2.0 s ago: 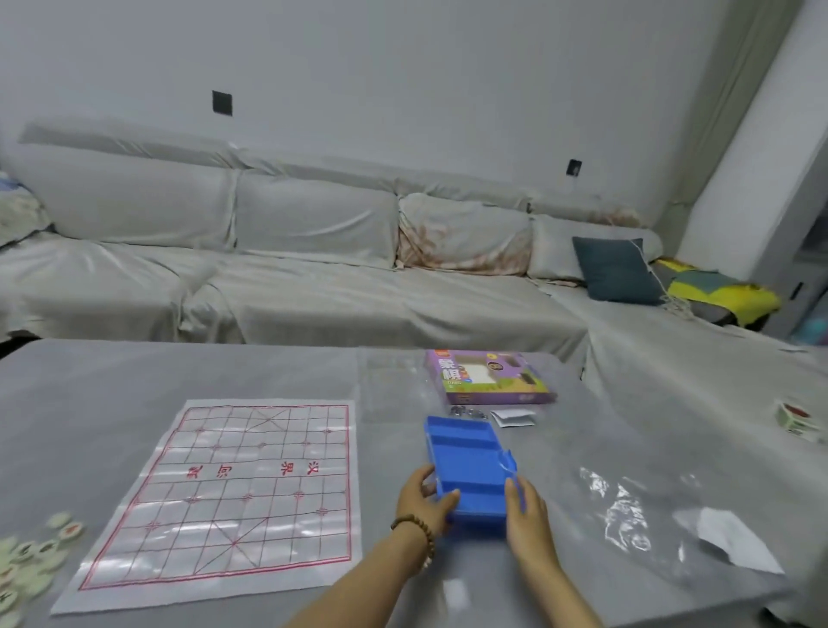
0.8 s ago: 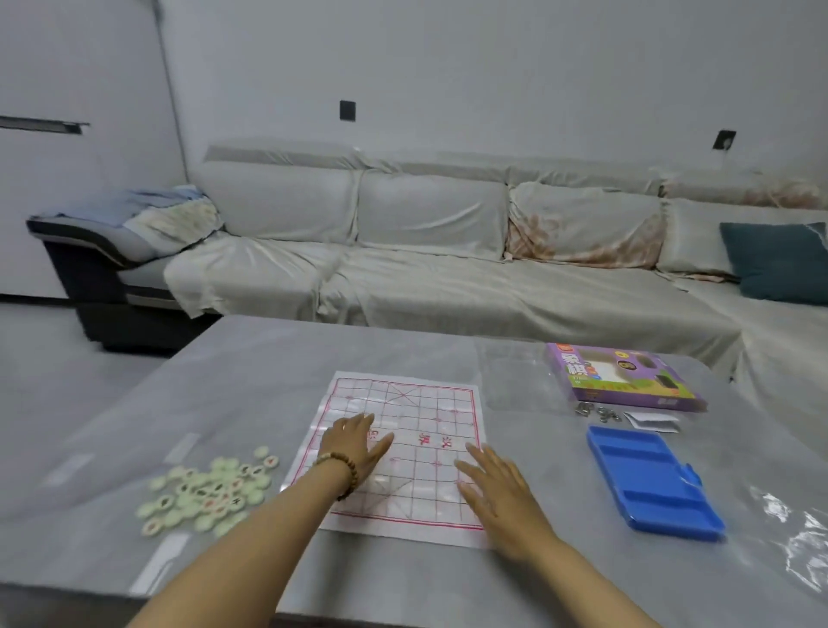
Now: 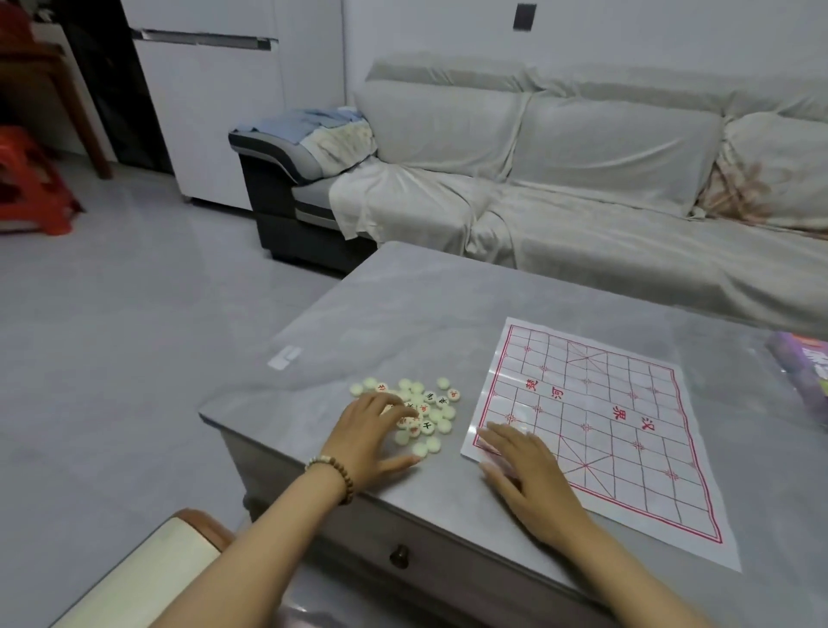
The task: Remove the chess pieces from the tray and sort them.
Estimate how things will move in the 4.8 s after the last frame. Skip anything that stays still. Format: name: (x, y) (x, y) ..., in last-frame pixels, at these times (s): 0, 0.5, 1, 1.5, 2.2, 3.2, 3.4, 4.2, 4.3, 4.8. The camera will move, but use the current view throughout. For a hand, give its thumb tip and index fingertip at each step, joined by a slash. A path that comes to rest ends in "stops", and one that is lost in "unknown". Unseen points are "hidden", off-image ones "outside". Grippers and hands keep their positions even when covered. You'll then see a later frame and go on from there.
round chess piece with red character: (419, 449) (401, 450) stops
left hand: (427, 457)/(417, 413) (411, 451)/(405, 434) (401, 419)/(397, 420) (395, 414)/(393, 406) (400, 416)/(396, 405) (388, 416)/(379, 407) (385, 418)/(377, 410) (358, 401)/(353, 390) (356, 403)/(350, 394) (353, 404)/(346, 409)
right hand: (485, 462)/(473, 429) (414, 461)/(412, 448) (419, 428)/(419, 432) (422, 421)/(427, 420) (436, 432)/(438, 433) (435, 405)/(442, 416) (437, 407)/(445, 410) (431, 404)/(435, 401) (401, 409)/(400, 401) (375, 407)/(381, 398)

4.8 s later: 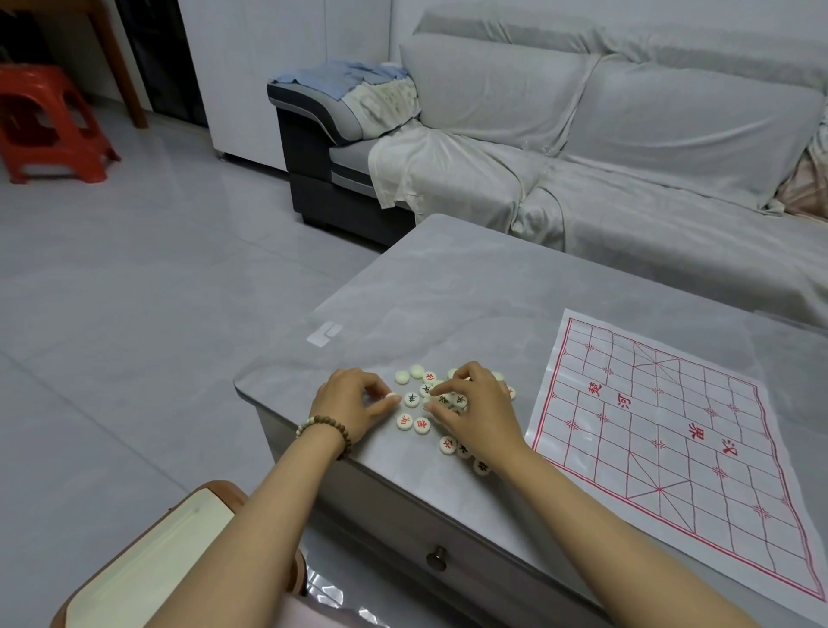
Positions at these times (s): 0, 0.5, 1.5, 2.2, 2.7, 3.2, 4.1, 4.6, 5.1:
left hand: (400, 394)/(391, 399) (402, 372)/(400, 366) (395, 358)/(387, 357) (445, 376)/(443, 371) (444, 364)/(439, 367) (456, 376)/(457, 371) (452, 368)/(452, 361) (440, 364)/(441, 361) (437, 360)/(441, 360)
right hand: (425, 400)/(431, 390) (415, 395)/(428, 407) (412, 358)/(422, 369) (455, 370)/(445, 367) (458, 351)/(462, 350) (468, 375)/(464, 371) (475, 360)/(474, 357) (458, 383)/(463, 379) (469, 365)/(478, 368)

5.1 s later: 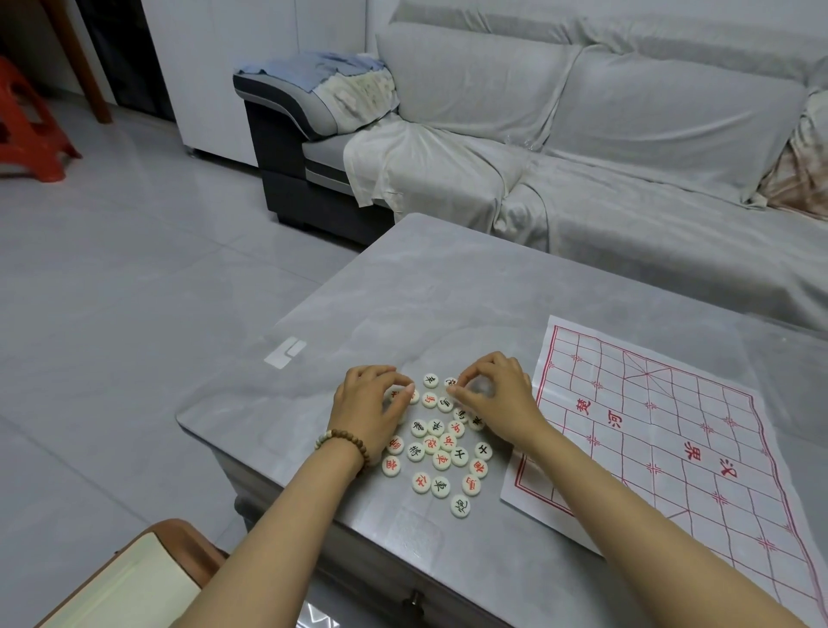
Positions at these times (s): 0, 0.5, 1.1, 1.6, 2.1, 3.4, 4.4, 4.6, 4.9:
left hand: (409, 382)/(414, 380) (411, 383)/(415, 379) (409, 386)/(420, 375) (429, 416)/(432, 392) (402, 392)/(408, 367) (399, 385)/(402, 366) (376, 378)/(394, 372) (364, 382)/(382, 376) (364, 388)/(387, 375)
right hand: (445, 385)/(455, 388) (466, 393)/(471, 389) (495, 366)/(470, 373) (501, 443)/(484, 414) (443, 432)/(440, 391) (463, 342)/(446, 329) (501, 397)/(468, 400) (488, 414)/(455, 408) (434, 446)/(409, 428)

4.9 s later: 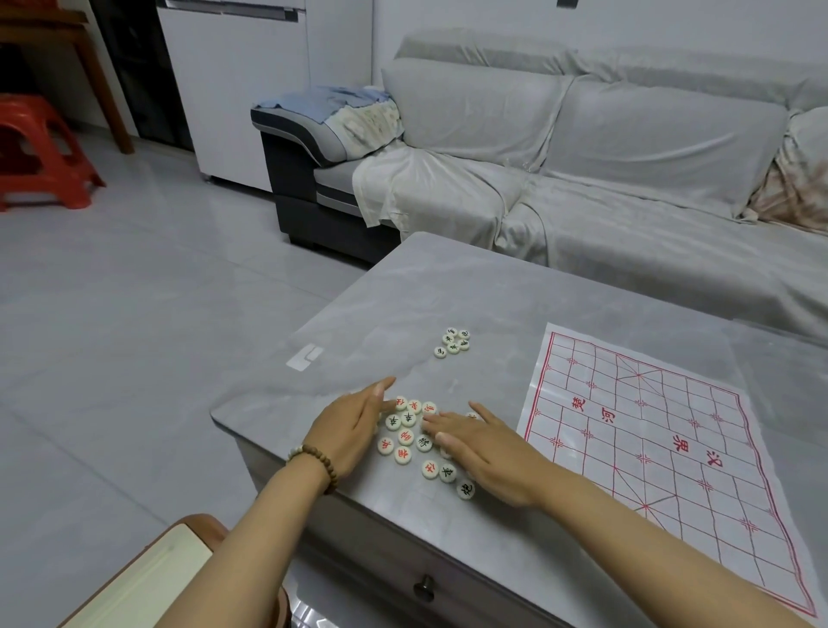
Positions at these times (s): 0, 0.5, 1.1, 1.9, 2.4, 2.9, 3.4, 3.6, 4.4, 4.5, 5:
left hand: (379, 384)/(399, 373) (379, 377)/(391, 368) (362, 387)/(368, 363) (368, 378)/(374, 352) (335, 362)/(336, 348) (357, 381)/(372, 377) (410, 417)/(423, 390) (415, 427)/(426, 396) (417, 419)/(423, 392) (431, 420)/(445, 400) (457, 472)/(457, 416)
right hand: (441, 434)/(419, 421) (442, 388)/(431, 379) (401, 433)/(381, 421) (453, 373)/(446, 360) (367, 401)/(355, 387) (420, 379)/(417, 363) (454, 425)/(425, 423) (448, 445)/(423, 432) (461, 376)/(441, 375) (481, 407)/(450, 409) (489, 463)/(464, 442)

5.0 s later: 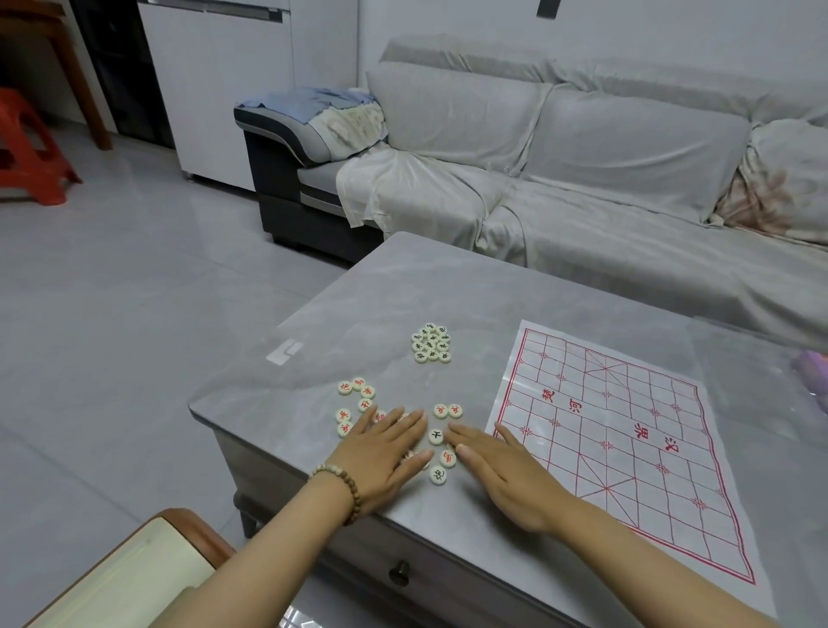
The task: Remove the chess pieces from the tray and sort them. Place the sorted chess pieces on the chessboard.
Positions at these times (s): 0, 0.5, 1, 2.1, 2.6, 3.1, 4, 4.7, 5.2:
round chess piece with red character: (404, 456) (404, 456) (404, 456) (392, 443) (392, 443) (412, 419) hidden hidden hidden
left hand: (428, 455)/(431, 406) (393, 438)/(387, 383) (401, 444)/(384, 380) (393, 407)/(354, 362) (377, 366)/(385, 357) (414, 418)/(377, 365) (442, 413)/(426, 372) (404, 439)/(394, 422) (398, 434)/(393, 418)
right hand: (460, 448)/(437, 430) (414, 404)/(404, 388) (432, 418)/(418, 391) (406, 384)/(410, 357) (403, 410)/(419, 378) (431, 364)/(425, 348) (468, 441)/(466, 411) (421, 431)/(417, 407) (416, 427)/(415, 412)

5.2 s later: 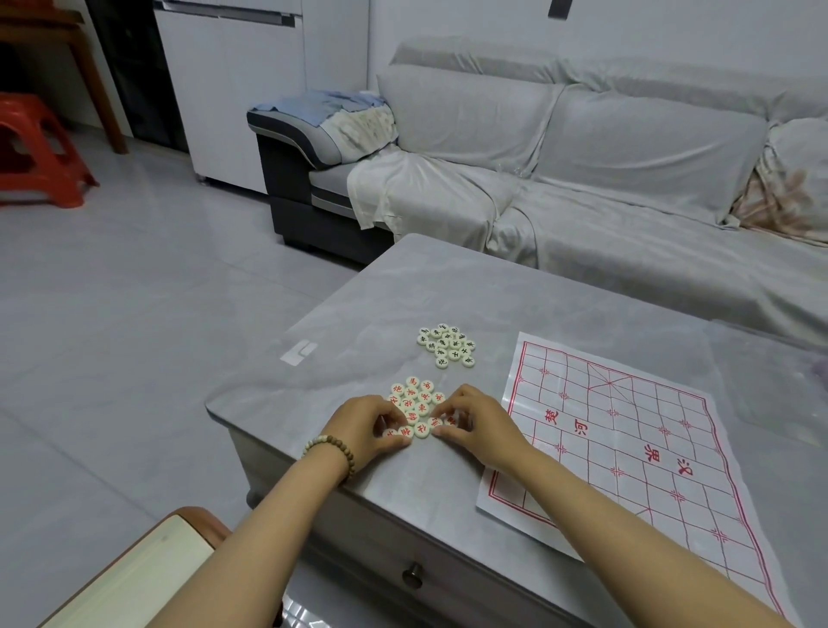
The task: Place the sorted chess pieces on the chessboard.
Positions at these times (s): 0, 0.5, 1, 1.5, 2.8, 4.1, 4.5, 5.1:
pair of red-marked chess pieces: (399, 431) (515, 425) (607, 482) stops
pair of red-marked chess pieces: (440, 423) (566, 434) (650, 495) hidden (642, 500) stops
left hand: (411, 436)/(406, 420) (528, 433)/(521, 414) (622, 487)/(615, 465) (553, 437)/(544, 407) (404, 430)/(404, 394) (404, 418)/(406, 396) (409, 428)/(410, 400) (421, 429)/(422, 402)
right hand: (430, 429)/(428, 414) (554, 441)/(554, 424) (639, 497)/(631, 478) (604, 471)/(603, 450) (419, 433)/(419, 417) (427, 432)/(430, 417) (420, 443)/(422, 422) (436, 439)/(435, 426)

